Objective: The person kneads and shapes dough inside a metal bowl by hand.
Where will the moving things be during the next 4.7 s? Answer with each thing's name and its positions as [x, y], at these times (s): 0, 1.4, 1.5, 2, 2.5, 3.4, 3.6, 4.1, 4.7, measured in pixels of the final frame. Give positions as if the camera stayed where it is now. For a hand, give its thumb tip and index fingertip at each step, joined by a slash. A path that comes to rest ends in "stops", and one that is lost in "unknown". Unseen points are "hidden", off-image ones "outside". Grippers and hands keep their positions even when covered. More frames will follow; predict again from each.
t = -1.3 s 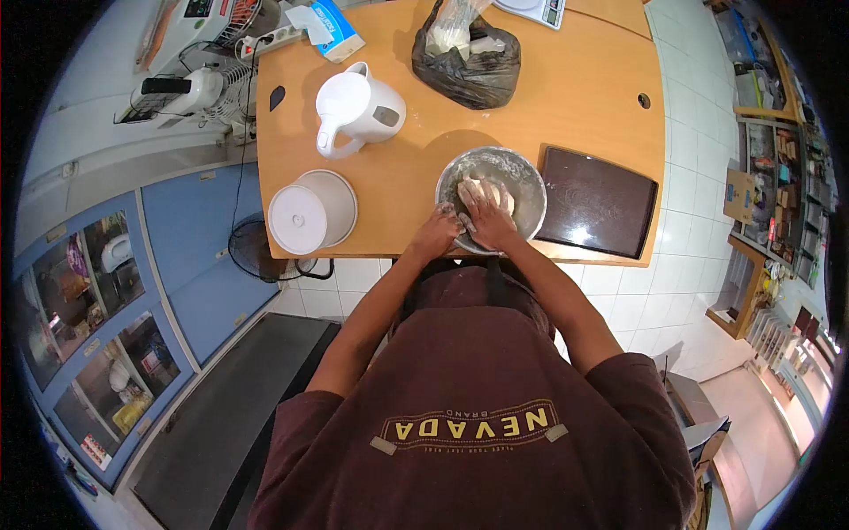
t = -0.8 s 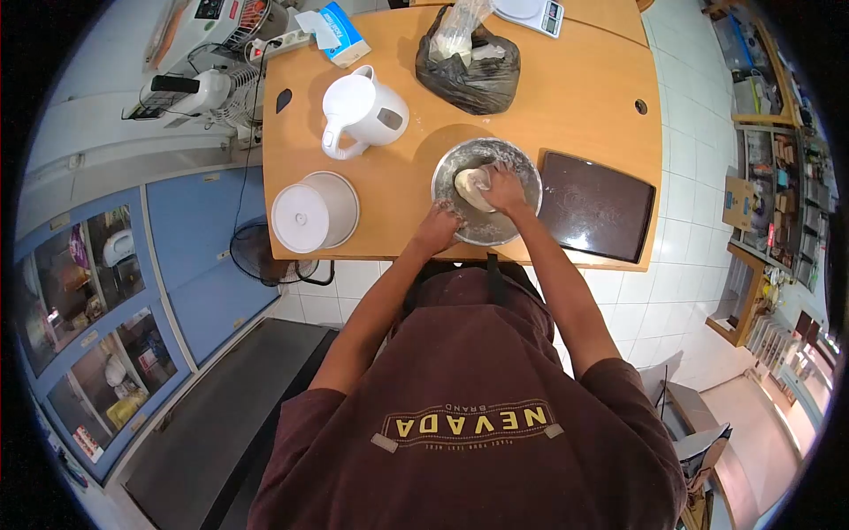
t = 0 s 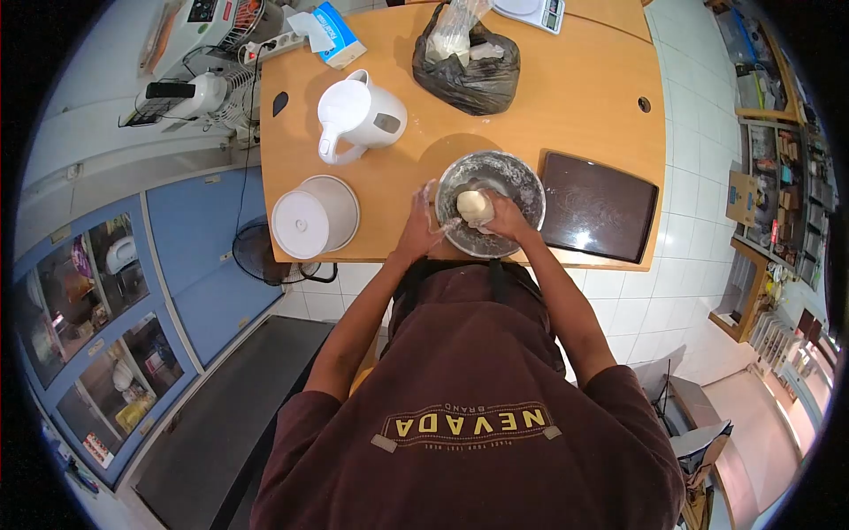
ball of pale dough: [475, 207] [487, 230] [485, 222] [473, 216] [467, 212] [473, 218] [470, 216] [480, 212] [478, 221]
left hand: [455, 219]/[435, 181] [477, 230]/[474, 212] [476, 221]/[470, 204] [472, 217]/[463, 206] [438, 194]/[464, 189] [456, 188]/[478, 196] [471, 196]/[469, 189] [470, 184]/[488, 186] [468, 191]/[489, 196]
right hand: [474, 223]/[480, 189] [526, 194]/[497, 195] [524, 195]/[491, 189] [483, 210]/[487, 196] [491, 207]/[485, 195] [488, 200]/[491, 199] [493, 189]/[497, 193] [474, 204]/[493, 183] [486, 199]/[495, 193]

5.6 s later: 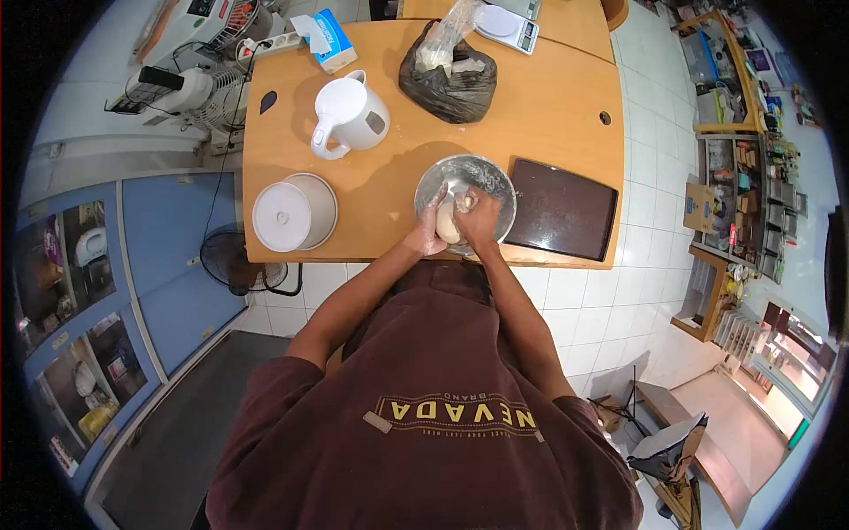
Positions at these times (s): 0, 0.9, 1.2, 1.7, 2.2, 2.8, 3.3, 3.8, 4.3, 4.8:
ball of pale dough: [451, 217] [457, 208] [450, 208] [458, 209] [461, 206] [452, 208] [459, 201] [456, 200] [454, 214] [458, 211]
left hand: [442, 185]/[470, 197] [437, 179]/[458, 180] [440, 185]/[456, 189] [445, 186]/[456, 182] [442, 191]/[442, 189] [427, 187]/[421, 170] [425, 193]/[422, 172] [426, 196]/[417, 176] stops
right hand: [457, 197]/[463, 195] [485, 172]/[476, 184] [468, 186]/[467, 190] [479, 187]/[471, 196] [480, 182]/[483, 190] [442, 204]/[450, 187] [452, 191]/[460, 184] [451, 183]/[459, 178] [458, 182]/[456, 192] [450, 181]/[455, 178]

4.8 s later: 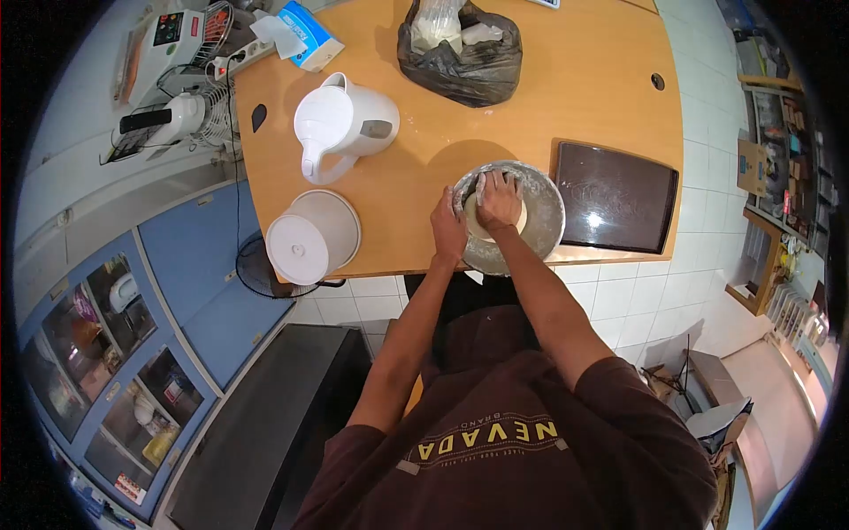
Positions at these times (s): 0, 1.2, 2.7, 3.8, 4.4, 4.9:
left hand: [456, 208]/[448, 185] [458, 211]/[447, 186] [454, 227]/[436, 200] [459, 217]/[438, 186] stops
right hand: [482, 181]/[488, 174] [488, 201]/[480, 188] [484, 242]/[498, 201] [488, 245]/[494, 199] [495, 232]/[497, 191] [490, 234]/[497, 186]

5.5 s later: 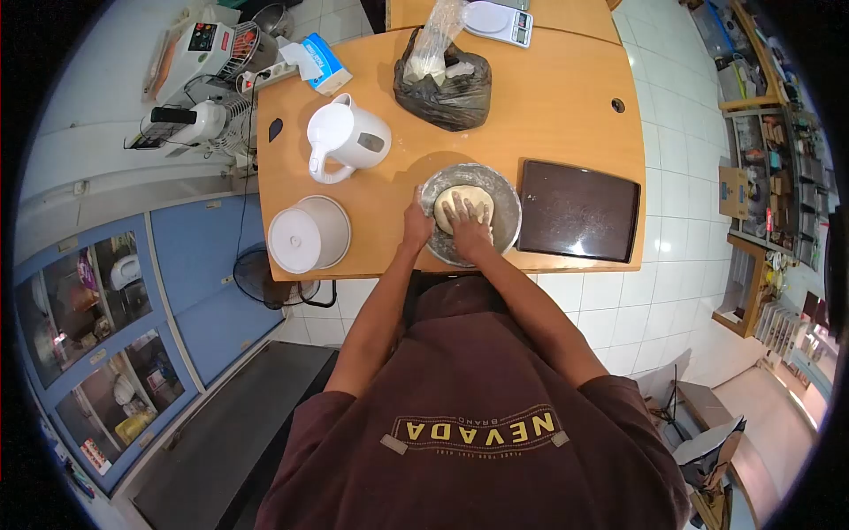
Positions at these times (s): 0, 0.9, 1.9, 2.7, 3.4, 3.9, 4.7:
ball of pale dough: [463, 209] [462, 208] [461, 208] [454, 208] [457, 225] [460, 241] [469, 228]
left hand: [428, 214]/[420, 183] [433, 209]/[416, 183] [433, 212]/[413, 185] [428, 220]/[409, 192] [431, 219]/[423, 192] [430, 220]/[422, 194] [432, 224]/[422, 200]
right hand: [457, 235]/[445, 202] [452, 246]/[445, 222] [470, 230]/[469, 209] [457, 211]/[466, 188] [462, 224]/[459, 195] [467, 241]/[457, 208] [447, 207]/[459, 199]

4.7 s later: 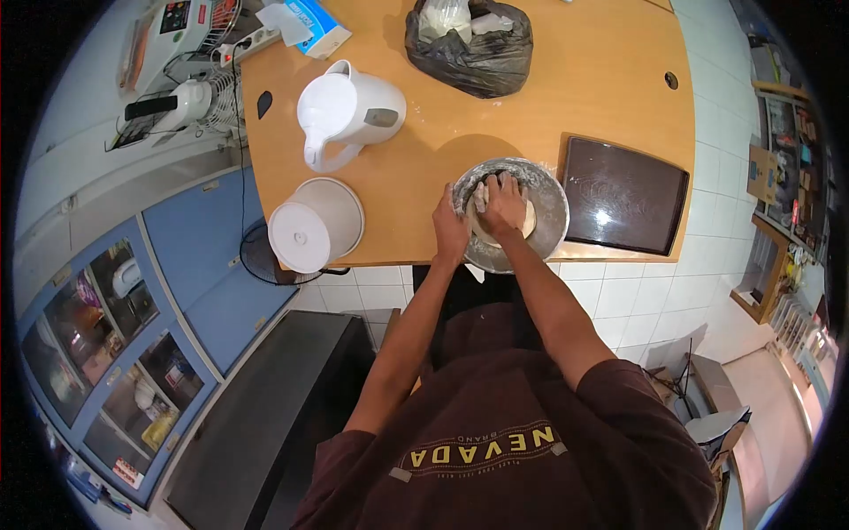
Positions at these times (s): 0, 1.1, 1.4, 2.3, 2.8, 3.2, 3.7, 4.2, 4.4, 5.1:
left hand: [460, 212]/[448, 183] [462, 211]/[445, 183] [464, 212]/[449, 182] [454, 218]/[450, 185] [464, 202]/[463, 181] [461, 208]/[458, 183] [467, 211]/[455, 182] [465, 211]/[454, 184] [468, 210]/[462, 182] [458, 194]/[466, 185]
right hand: [478, 191]/[491, 180] [470, 220]/[481, 177] [488, 225]/[498, 175] [498, 269]/[493, 234] [486, 193]/[501, 186] [489, 188]/[502, 183] [521, 210]/[537, 197] [522, 199]/[535, 195] [531, 186]/[527, 188] [480, 191]/[500, 182]

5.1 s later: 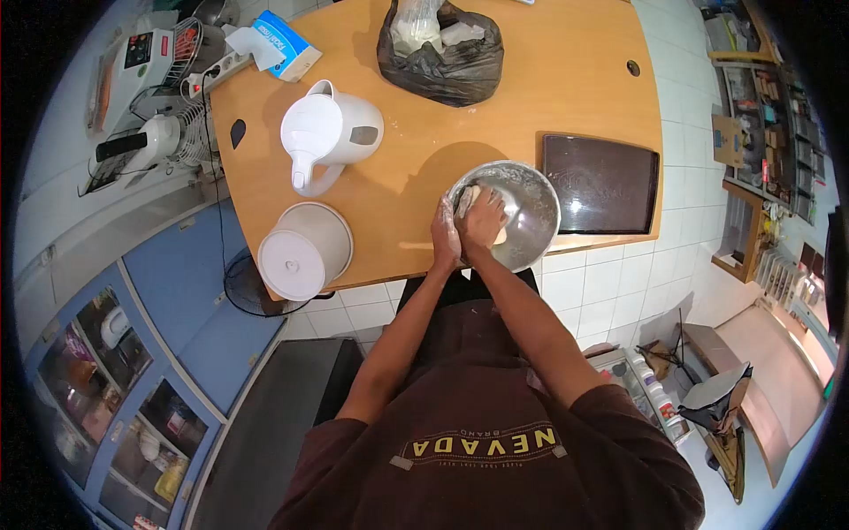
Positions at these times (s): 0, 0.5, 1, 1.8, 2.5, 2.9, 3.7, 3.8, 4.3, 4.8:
ball of pale dough: [480, 215] [482, 210] [490, 232] [501, 219] [505, 237] [506, 233] [503, 256] [499, 250] [508, 220] [505, 227]
metal mixing bowl: [503, 217] [501, 217] [509, 232] [508, 227] [508, 231] [509, 233] [511, 232] [511, 236] [512, 225] [508, 231]
left hand: [445, 203]/[451, 194] [450, 206]/[449, 194] [464, 209]/[464, 195] stops
right hand: [465, 198]/[483, 187] [482, 192]/[491, 183] [476, 204]/[491, 197] [504, 217]/[512, 200] [517, 253]/[515, 221] [520, 257]/[511, 224] [507, 258]/[503, 235] [503, 251]/[500, 230] [524, 225]/[528, 191] [515, 231]/[515, 199]

